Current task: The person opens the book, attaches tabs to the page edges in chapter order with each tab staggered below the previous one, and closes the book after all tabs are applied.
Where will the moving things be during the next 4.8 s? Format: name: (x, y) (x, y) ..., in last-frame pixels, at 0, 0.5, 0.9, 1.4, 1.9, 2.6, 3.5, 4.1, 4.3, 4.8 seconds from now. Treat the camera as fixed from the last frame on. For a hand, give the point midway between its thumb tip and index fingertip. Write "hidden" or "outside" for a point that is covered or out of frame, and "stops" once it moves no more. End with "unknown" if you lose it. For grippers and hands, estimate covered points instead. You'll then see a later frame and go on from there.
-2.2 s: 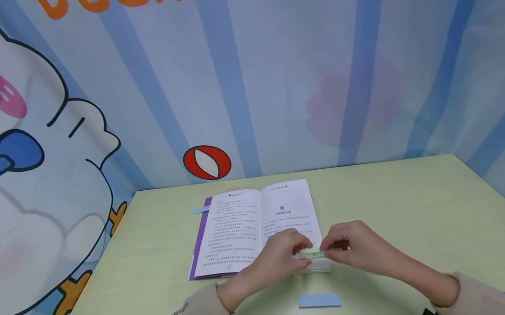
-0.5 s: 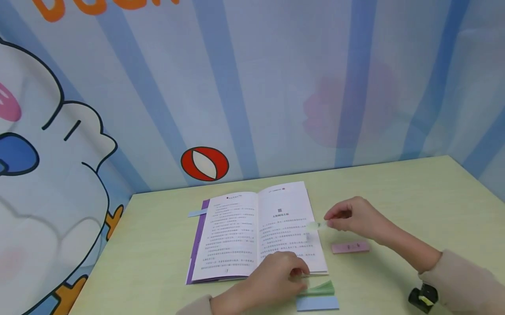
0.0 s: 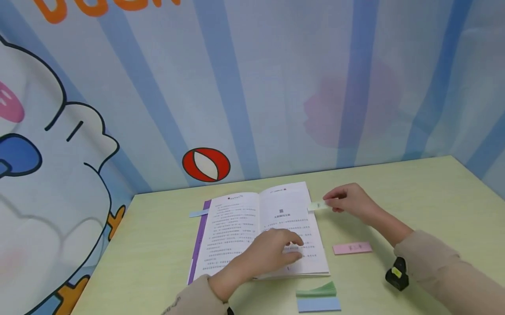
left hand: (297, 241) (295, 218) (300, 212) (306, 214) (309, 214) (303, 212) (305, 218) (299, 223) (291, 224) (288, 242)
right hand: (318, 197) (315, 194) (315, 196) (314, 198) (315, 202) (315, 202) (320, 199) (326, 198) (327, 200) (322, 212)

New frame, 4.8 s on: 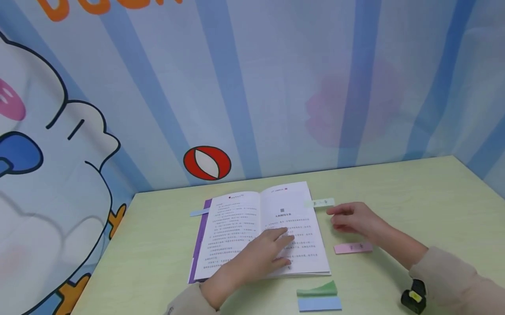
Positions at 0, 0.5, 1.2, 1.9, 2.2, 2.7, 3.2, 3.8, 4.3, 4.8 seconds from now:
left hand: (289, 241) (289, 250) stops
right hand: (323, 212) (316, 222) (313, 223) (314, 222) (313, 223) (313, 223) (312, 221) (308, 216) (300, 211) (293, 211)

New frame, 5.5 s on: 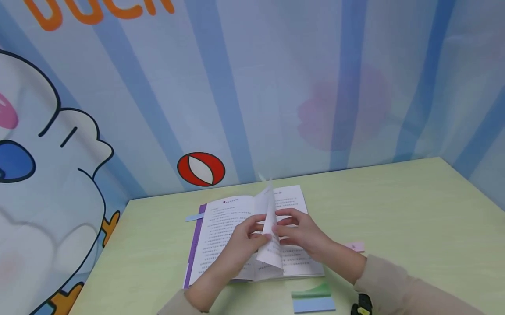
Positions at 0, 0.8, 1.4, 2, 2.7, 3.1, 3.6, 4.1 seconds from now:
left hand: (269, 219) (228, 221) (204, 233) (203, 245) (219, 234) (248, 230) (247, 213) (249, 213)
right hand: (271, 215) (252, 234) (245, 252) (247, 264) (257, 273) (251, 269) (252, 272) (251, 257)

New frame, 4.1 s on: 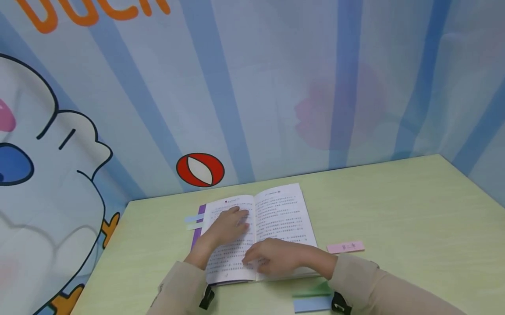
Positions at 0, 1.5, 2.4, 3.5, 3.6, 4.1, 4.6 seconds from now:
left hand: (248, 213) (284, 251) (286, 252) (281, 222) (279, 218) (263, 203) (247, 205)
right hand: (251, 257) (305, 211) (301, 211) (281, 193) (278, 193) (262, 196) (252, 207)

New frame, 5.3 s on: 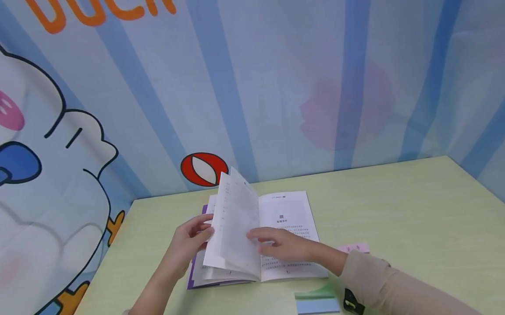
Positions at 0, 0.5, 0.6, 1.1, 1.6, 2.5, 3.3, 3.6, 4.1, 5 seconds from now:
left hand: (217, 216) (205, 226) (204, 228) (203, 238) (226, 231) (255, 218) (256, 203) stops
right hand: (252, 235) (249, 248) (248, 250) (249, 254) stops

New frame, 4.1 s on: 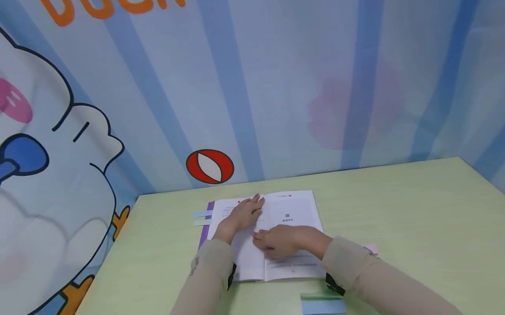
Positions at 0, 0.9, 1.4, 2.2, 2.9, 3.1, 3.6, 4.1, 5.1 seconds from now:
pink sticky tab pad: (369, 249) (369, 249) (369, 249) (369, 249) (369, 249) (369, 249) (358, 250) stops
left hand: (261, 201) (263, 202) (263, 202) (284, 203) (314, 223) (320, 229) (332, 239) (339, 243) (336, 242)
right hand: (256, 239) (262, 274) (264, 279) (277, 254) (325, 231) (333, 236) (347, 238) stops

